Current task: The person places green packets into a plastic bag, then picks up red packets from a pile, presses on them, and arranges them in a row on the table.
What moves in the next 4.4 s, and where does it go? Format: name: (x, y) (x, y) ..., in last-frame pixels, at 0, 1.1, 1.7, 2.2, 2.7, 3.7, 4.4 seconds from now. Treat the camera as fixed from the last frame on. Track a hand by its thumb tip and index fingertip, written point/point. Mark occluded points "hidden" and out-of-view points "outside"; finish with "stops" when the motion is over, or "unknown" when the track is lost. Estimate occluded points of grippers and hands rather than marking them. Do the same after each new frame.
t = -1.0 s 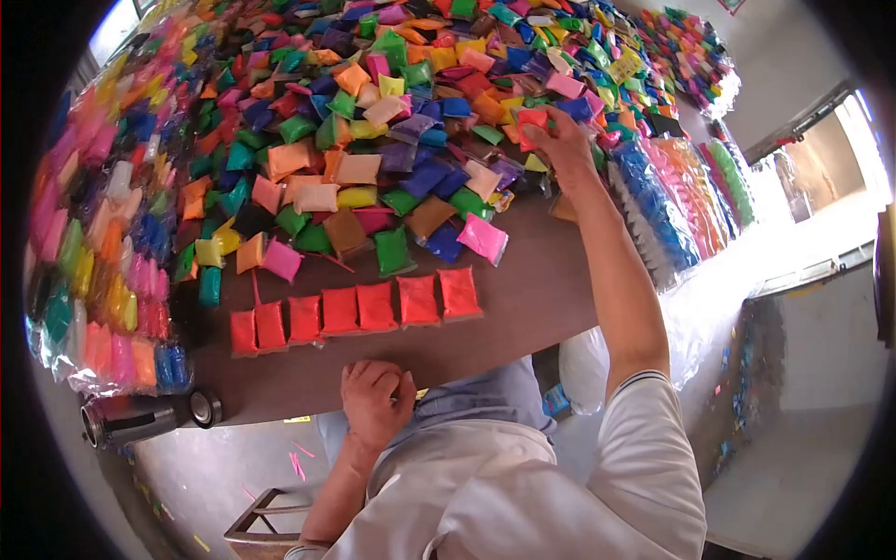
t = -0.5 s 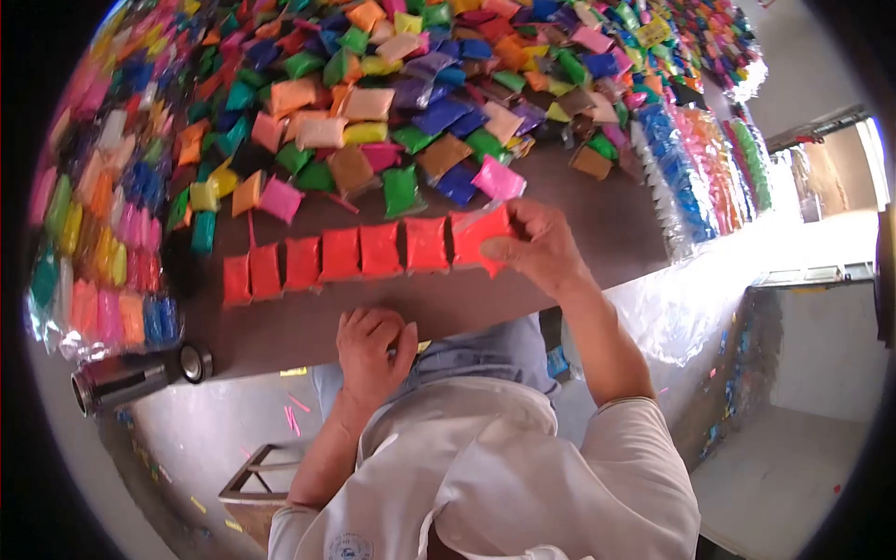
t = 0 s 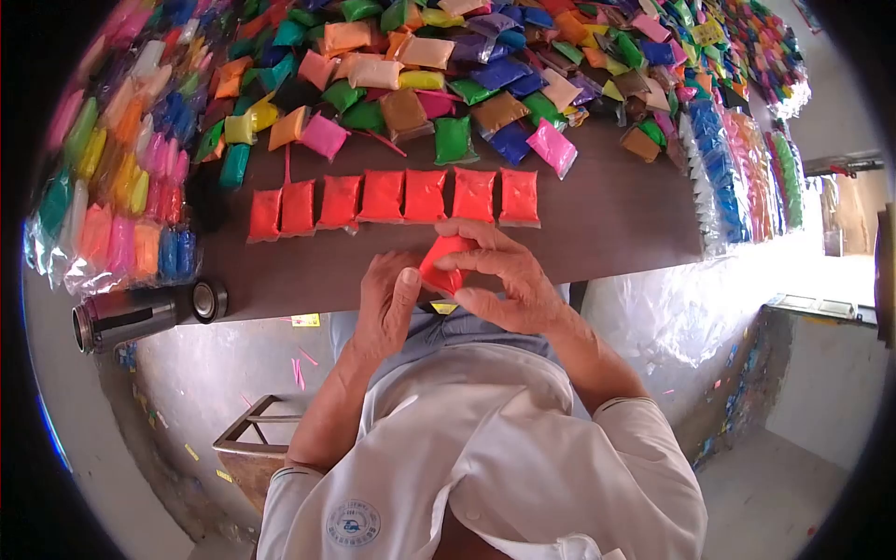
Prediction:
red clay packet: (444, 263) (442, 262) (449, 266) (446, 264) (443, 262) (559, 202) (558, 201)
bright pink clay packet: (552, 147) (552, 147) (552, 147) (552, 147) (552, 147) (552, 147) (536, 97)
left hand: (417, 269)/(428, 278) (450, 289)/(445, 281) (453, 291)/(445, 278) (452, 289)/(444, 281) (451, 293)/(446, 285) (448, 283)/(432, 296) (446, 280)/(433, 296)
right hand: (461, 290)/(441, 258) (444, 258)/(430, 251) (457, 265)/(439, 256) (458, 256)/(441, 247) (447, 260)/(437, 253) (555, 188)/(575, 175) (545, 104)/(553, 86)

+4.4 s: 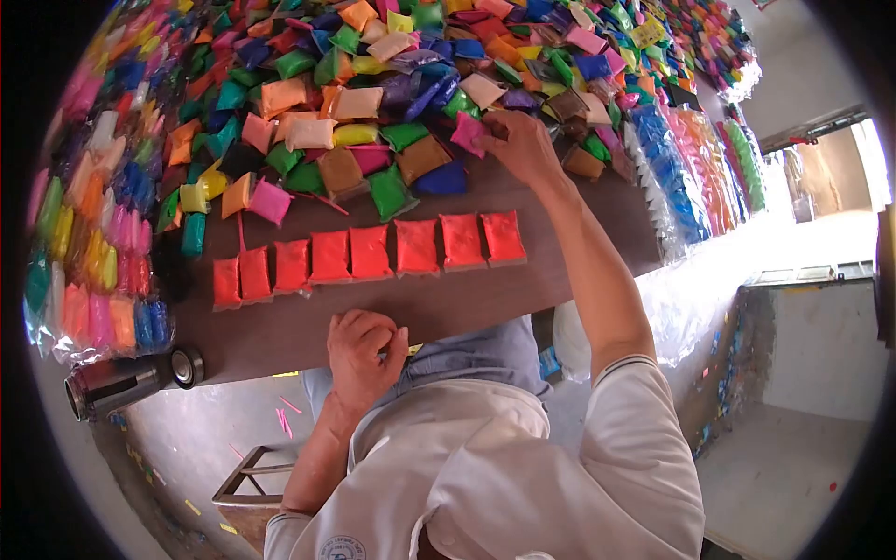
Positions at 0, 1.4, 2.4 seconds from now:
red clay packet: (503, 237) (477, 232) (483, 234)
right hand: (479, 140)/(487, 120) (451, 260)/(464, 218) (591, 76)/(622, 67)

